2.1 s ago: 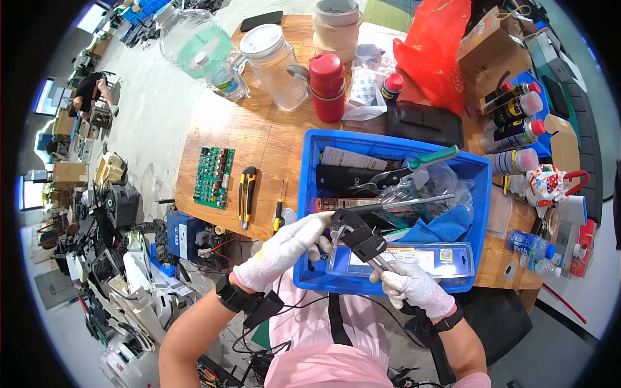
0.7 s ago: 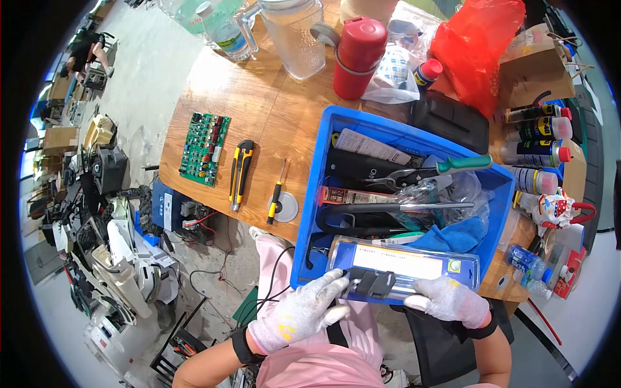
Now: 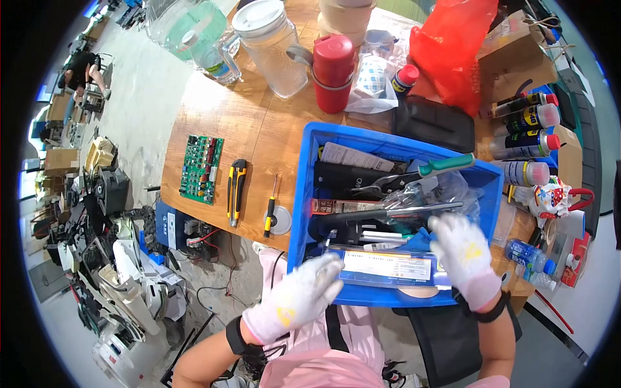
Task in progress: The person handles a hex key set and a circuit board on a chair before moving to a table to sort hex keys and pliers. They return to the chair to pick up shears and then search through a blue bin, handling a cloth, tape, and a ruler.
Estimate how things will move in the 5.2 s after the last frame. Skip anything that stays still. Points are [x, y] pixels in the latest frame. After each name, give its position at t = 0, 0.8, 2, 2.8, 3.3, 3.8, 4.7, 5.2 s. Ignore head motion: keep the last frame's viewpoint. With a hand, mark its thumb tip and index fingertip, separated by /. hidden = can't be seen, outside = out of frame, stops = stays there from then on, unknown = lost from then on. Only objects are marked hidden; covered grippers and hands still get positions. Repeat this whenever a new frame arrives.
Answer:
green-handled shears: [408, 178] [388, 228] [399, 263] stops
blue cloth: [425, 241] [486, 231] stops
thin flat metal strip: hidden hidden hidden hidden hidden [379, 169] [381, 163] [409, 192]
dark playing card box: hidden [391, 172] [399, 173] [391, 225] stops
small translucent plastic box: hidden [425, 171] [425, 171] [425, 171] [425, 171] [425, 171] [425, 171] [406, 164]
long metal wrench with black grip: [390, 212] [415, 233] [420, 269] stops
teal tool in clear bag: [412, 202] [431, 218] [421, 236] stops
left hand: [339, 289]/[342, 267] [358, 183]/[360, 174] [396, 186]/[384, 172] [361, 180]/[357, 183] [380, 188]/[366, 179] [381, 178]/[370, 175] [390, 173]/[387, 178] [410, 198]/[408, 192]
right hand: [437, 247]/[434, 224] [426, 251]/[424, 232] [428, 304]/[427, 283] [430, 304]/[427, 280] [427, 302]/[425, 284] [428, 301]/[427, 284] [428, 302]/[429, 282] [423, 304]/[424, 286]

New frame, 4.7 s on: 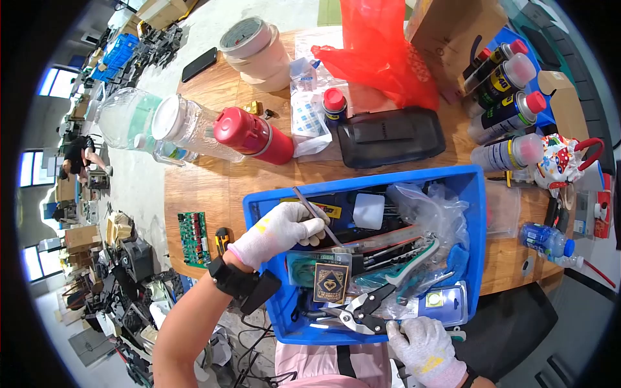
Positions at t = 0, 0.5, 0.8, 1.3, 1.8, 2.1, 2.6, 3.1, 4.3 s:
green-handled shears: [374, 300] [374, 300] [374, 300] [374, 300] [374, 300] [374, 300] [360, 278] [361, 267] [328, 217]
thin flat metal strip: [317, 216] [367, 228] [334, 222] [302, 230] [272, 238] [262, 240] [327, 221] [322, 249] hidden
small translucent plastic box: [369, 210] [353, 202] [331, 211] [297, 223] [297, 223] [297, 223] hidden hidden hidden
crumpled clear plastic bag: [431, 210] [431, 210] [431, 210] [431, 210] [431, 210] [431, 210] [431, 210] [435, 226] [457, 286]
small clear bag of parts: hidden hidden hidden [388, 233] [333, 248] stops
long metal wrench with black grip: [415, 290] [415, 290] [415, 290] [415, 290] [415, 290] [415, 290] [410, 290] [399, 302] [399, 302]
teal tool in clear bag: [380, 278] [380, 278] [380, 278] [380, 278] [380, 278] [380, 278] [399, 255] [402, 258] [387, 242]
left hand: [326, 226]/[330, 228] [369, 235]/[367, 228] [325, 223]/[329, 217] [377, 252]/[377, 248] [292, 263]/[292, 261] [284, 259]/[287, 261] [318, 230]/[318, 217] [382, 276]/[379, 227] [318, 218]/[312, 209]
right hand: [400, 341]/[395, 324] [399, 342]/[395, 326] [402, 342]/[397, 324] [400, 337]/[397, 324] [400, 339]/[396, 325] [401, 337]/[395, 324] [375, 310]/[368, 293] [440, 222]/[438, 202] [450, 341]/[450, 317]

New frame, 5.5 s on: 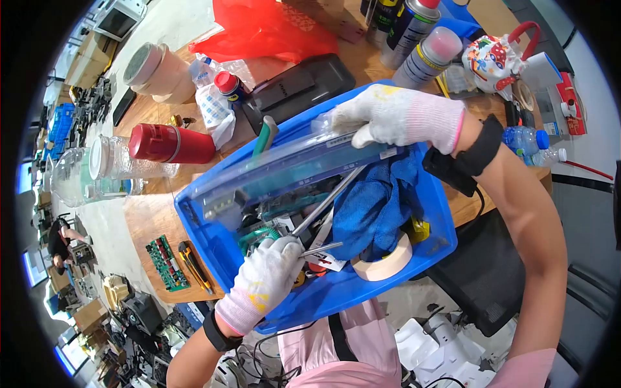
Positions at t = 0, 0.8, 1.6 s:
long blue blister pack: [296, 170] [304, 151] [304, 151]
blue cloth: [374, 206] [373, 206] [287, 189]
masking tape roll: [382, 258] [382, 258] [334, 203]
thin flat metal strip: [309, 253] [335, 202] [308, 236]
crumpled clear plastic bag: [330, 124] [354, 132] [354, 132]
blue plastic bin: [315, 213] [325, 204] [327, 216]
left hand: [300, 261]/[298, 253] [322, 218]/[321, 189] [294, 243]/[279, 234]
right hand: [361, 143]/[333, 127] [443, 250]/[440, 238] [338, 199]/[334, 182]

